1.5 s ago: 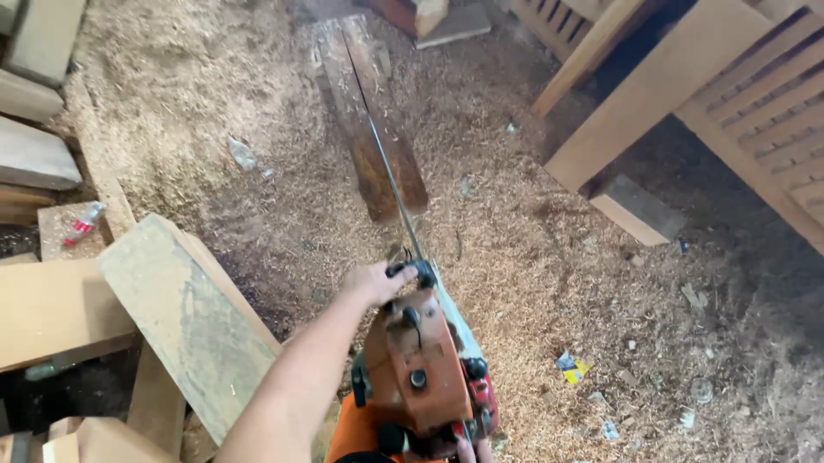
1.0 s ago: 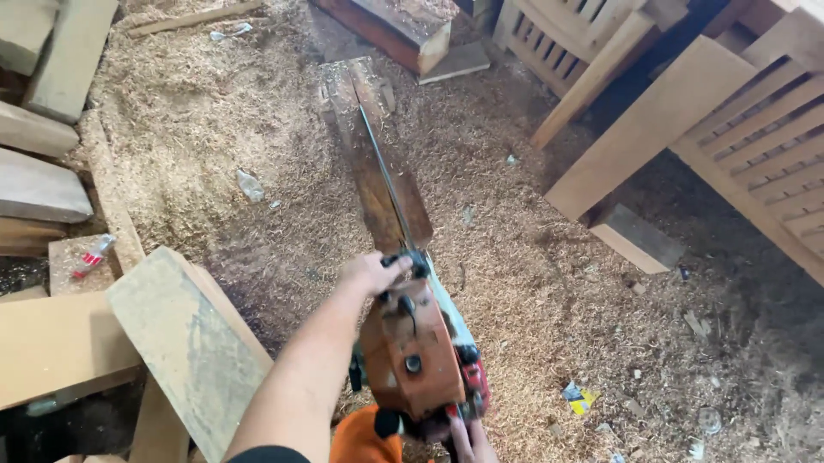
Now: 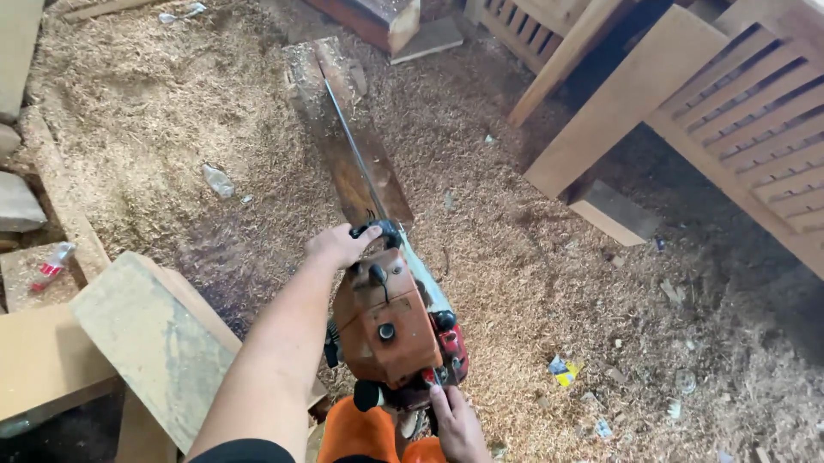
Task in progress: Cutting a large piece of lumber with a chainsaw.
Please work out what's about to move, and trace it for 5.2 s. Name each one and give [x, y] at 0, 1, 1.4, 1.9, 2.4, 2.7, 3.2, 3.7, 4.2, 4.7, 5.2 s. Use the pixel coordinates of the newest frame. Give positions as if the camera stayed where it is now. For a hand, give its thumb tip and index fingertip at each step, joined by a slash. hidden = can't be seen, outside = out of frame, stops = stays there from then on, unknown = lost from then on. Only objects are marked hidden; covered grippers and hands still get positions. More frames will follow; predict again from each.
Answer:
orange chainsaw: [386, 300] [400, 365] [384, 332] [375, 279] [380, 286] [380, 294] [385, 325] [381, 313] [375, 267] [378, 275] [387, 297]
left hand: [378, 232]/[351, 240] [391, 293]/[363, 295] [374, 262]/[349, 268] [368, 210]/[342, 221] [372, 216]/[344, 228] [374, 224]/[347, 236] [377, 256]/[354, 263] [376, 244]/[349, 257] [368, 202]/[342, 212] [372, 209]/[345, 223] [381, 230]/[353, 241]
right hand: [437, 391]/[435, 397] [444, 437]/[447, 422] [437, 420]/[441, 406] [426, 367]/[430, 381] [428, 368]/[427, 376] [428, 376]/[427, 379] [432, 403]/[434, 397] [430, 392]/[433, 381] [425, 352]/[426, 360] [426, 356]/[425, 366] [436, 382]/[433, 387]

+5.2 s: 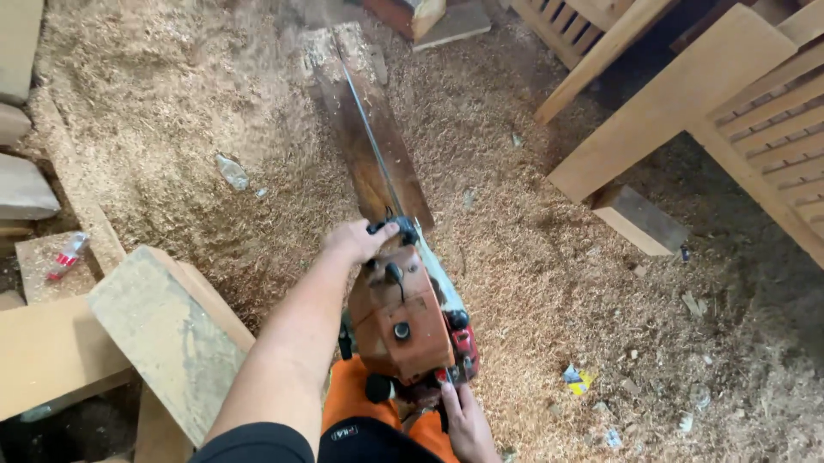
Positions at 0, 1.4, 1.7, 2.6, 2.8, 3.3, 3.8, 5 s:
orange chainsaw: [400, 298] [392, 254] [397, 263] [405, 313] [402, 295] [394, 231] [402, 262] [376, 277]
left hand: [396, 230]/[367, 238] [391, 183]/[360, 195] [393, 193]/[362, 200] [400, 236]/[372, 249] [398, 220]/[369, 231] [390, 163]/[359, 170] [399, 191]/[370, 200] [358, 220]/[341, 207]
right hand: [449, 388]/[445, 391] [443, 345]/[443, 362] [446, 354]/[441, 366] [446, 367]/[443, 367] [446, 361]/[444, 361] [443, 317]/[439, 332] [451, 349]/[447, 357] [418, 397]/[433, 373]

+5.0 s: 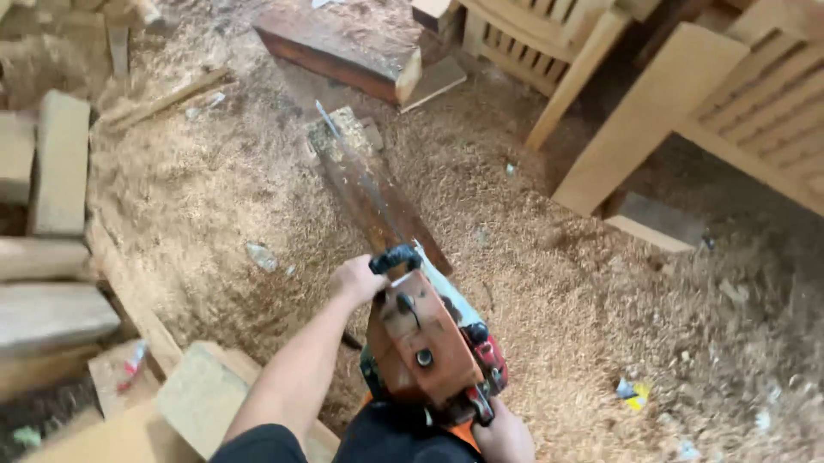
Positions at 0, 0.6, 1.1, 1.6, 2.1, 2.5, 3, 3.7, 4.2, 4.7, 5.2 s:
orange chainsaw: [417, 328] [420, 310] [411, 305] [408, 298] [409, 289] [420, 310] [434, 355] [450, 391] [465, 410] outside outside
left hand: [392, 286]/[377, 277] [387, 266]/[377, 259] [383, 254]/[374, 245] [381, 254]/[372, 248] [383, 248]/[376, 241] [392, 265]/[385, 257] [403, 311]/[400, 302] [416, 345]/[410, 335] [425, 365]/[421, 355] [458, 436]/[450, 419] outside
right hand: [478, 428]/[487, 403] [474, 405]/[490, 381] [466, 383]/[474, 375] [458, 367]/[468, 369] [461, 362]/[471, 366] [473, 381]/[479, 377] [499, 450]/[508, 446] outside outside outside outside

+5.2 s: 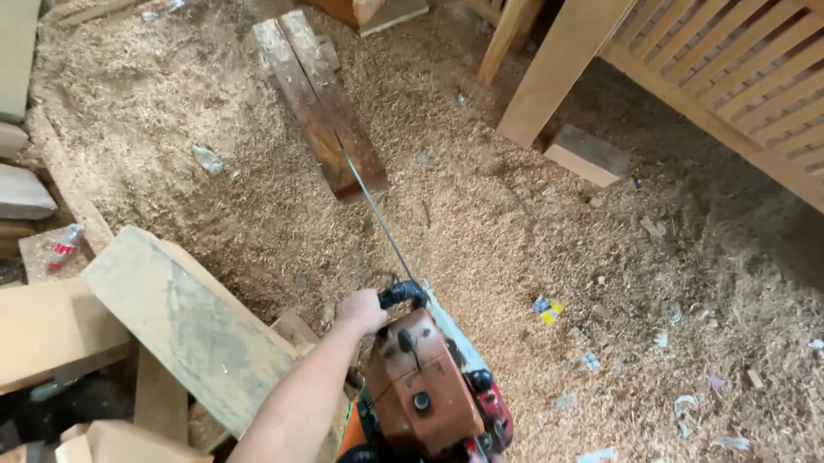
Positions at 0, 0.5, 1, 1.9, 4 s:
orange chainsaw: [416, 367] [410, 335] [428, 359] [438, 382] [448, 413]
left hand: [379, 311]/[376, 300] [379, 289]/[376, 281] [393, 310]/[389, 301] [403, 328]/[399, 319] [417, 370]/[405, 356]
right hand: [459, 437]/[464, 434] [472, 435]/[476, 429] [490, 455]/[493, 447] outside outside

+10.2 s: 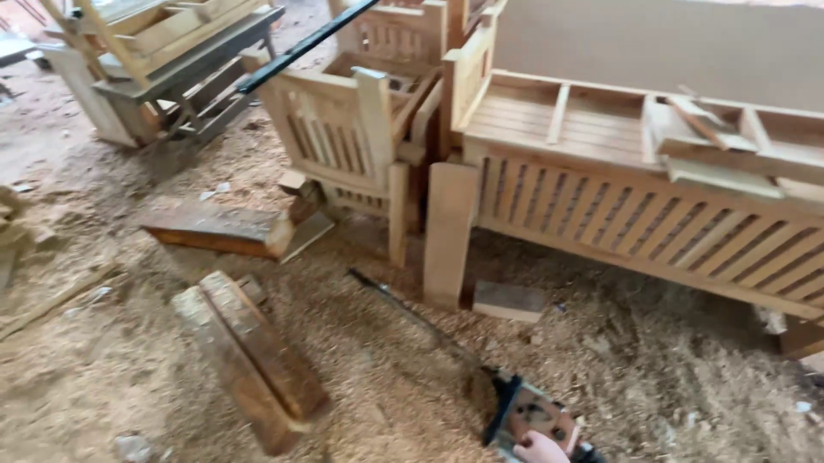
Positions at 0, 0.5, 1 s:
orange chainsaw: [525, 412] [521, 439] [521, 439]
right hand: [513, 447]/[521, 442] outside outside

